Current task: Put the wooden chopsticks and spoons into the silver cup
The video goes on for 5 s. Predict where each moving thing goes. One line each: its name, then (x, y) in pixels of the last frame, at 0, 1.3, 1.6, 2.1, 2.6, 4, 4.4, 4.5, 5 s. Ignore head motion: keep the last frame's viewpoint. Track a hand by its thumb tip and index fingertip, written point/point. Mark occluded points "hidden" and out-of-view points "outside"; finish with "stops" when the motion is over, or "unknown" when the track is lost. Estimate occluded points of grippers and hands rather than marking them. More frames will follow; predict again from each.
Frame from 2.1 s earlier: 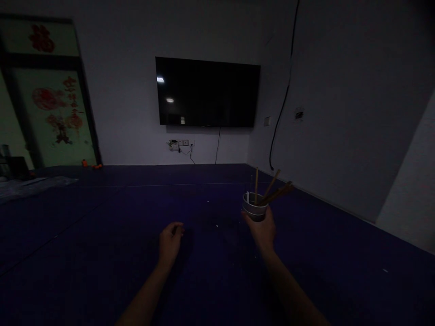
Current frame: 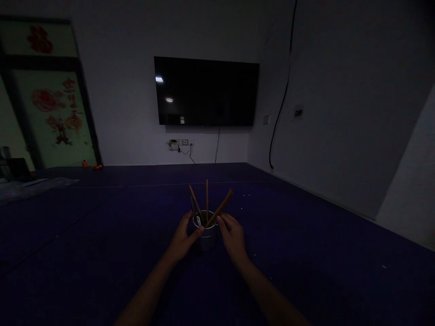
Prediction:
bunch of wooden chopsticks and spoons: (207, 213) (210, 208) (211, 208) (211, 210) (207, 210) (117, 195) (130, 229) stops
left hand: (202, 228)/(196, 212) (218, 221)/(215, 208) (218, 226)/(216, 211) (216, 229)/(217, 215) (216, 227)/(217, 217) (128, 183)/(125, 195) (141, 217)/(135, 221) (141, 220)/(137, 224) (142, 223)/(136, 224)
right hand: (218, 219)/(213, 216) (213, 224)/(209, 208) (213, 223)/(209, 207) (214, 225)/(205, 216) (215, 220)/(210, 210) (201, 241)/(217, 207) stops

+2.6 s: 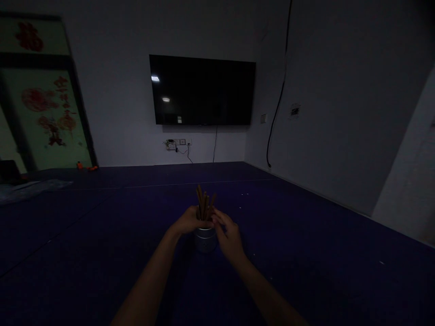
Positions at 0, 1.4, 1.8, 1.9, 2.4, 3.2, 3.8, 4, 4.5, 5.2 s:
silver cup: (205, 237) (204, 229) (204, 229) (204, 229) (203, 228) (203, 228) (203, 226) (205, 223) (190, 220) (153, 217)
bunch of wooden chopsticks and spoons: (205, 210) (110, 196) (126, 231) (127, 233) (126, 233) (126, 235) (128, 233) (121, 242) stops
left hand: (214, 227)/(215, 217) (123, 184)/(120, 196) (137, 218)/(132, 222) (138, 222)/(133, 225) (139, 225)/(132, 226) (136, 220)/(122, 229) (145, 221)/(137, 222) (183, 240)/(178, 213) (190, 235)/(180, 213) (162, 225)/(149, 213)
right hand: (214, 220)/(208, 210) (199, 241)/(215, 206) (198, 241)/(214, 206) (199, 241)/(214, 207) (198, 241)/(214, 206) (198, 242)/(214, 206) (198, 240)/(214, 206) (198, 238)/(217, 204) (195, 240)/(211, 209) (198, 241)/(204, 214)

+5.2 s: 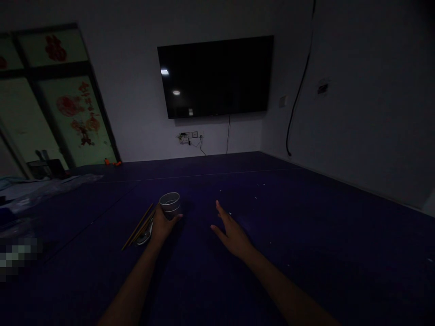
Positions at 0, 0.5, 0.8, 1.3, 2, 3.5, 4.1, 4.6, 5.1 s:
left hand: (179, 213)/(166, 202) (153, 226)/(143, 229) (153, 228)/(145, 227) (148, 226)/(145, 226) (152, 221)/(147, 227) (153, 224)/(150, 225) (155, 225)/(155, 219) (158, 225)/(158, 223) (161, 224)/(159, 225)
right hand: (213, 227)/(217, 203) (214, 227)/(215, 203) (215, 227)/(214, 204) (214, 227)/(213, 205) (215, 227)/(212, 207) (215, 227)/(211, 209) unknown

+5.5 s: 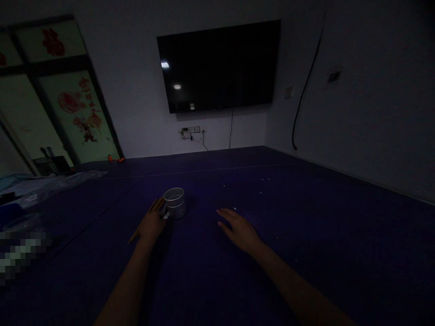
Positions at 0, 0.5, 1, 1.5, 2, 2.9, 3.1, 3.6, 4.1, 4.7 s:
left hand: (166, 220)/(164, 220) (163, 218)/(161, 219) (159, 218)/(161, 218) (157, 217)/(157, 215) (149, 215)/(149, 215) (155, 218)/(155, 217) (156, 219)/(155, 216) (158, 217)/(155, 216) (156, 216)/(154, 218) (154, 214)/(149, 217)

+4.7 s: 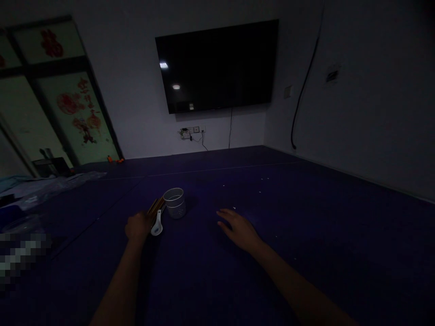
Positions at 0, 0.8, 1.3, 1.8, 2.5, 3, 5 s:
bunch of wooden chopsticks and spoons: (152, 217) (153, 217) (152, 216) (153, 213) (135, 209) (191, 202) (213, 224)
left hand: (153, 214)/(149, 218) (161, 219)/(154, 218) (154, 221)/(152, 220) (153, 220)/(152, 218) (142, 214)/(135, 212) (197, 201)/(194, 201) (217, 222)/(217, 220)
right hand: (220, 223)/(215, 213) (219, 223)/(215, 213) (219, 223)/(215, 213) (219, 223)/(215, 213) (221, 221)/(216, 211) (230, 209)/(226, 204) (223, 232)/(212, 225)

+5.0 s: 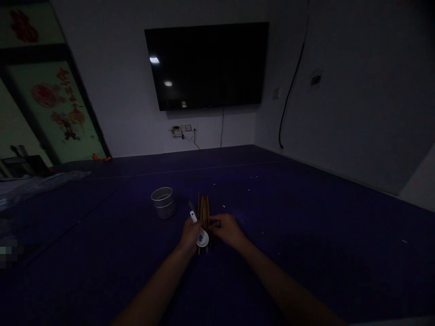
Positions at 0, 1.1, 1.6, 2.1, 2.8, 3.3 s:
right hand: (212, 231)/(202, 223) (208, 228)/(203, 222) (205, 225)/(205, 221) unknown

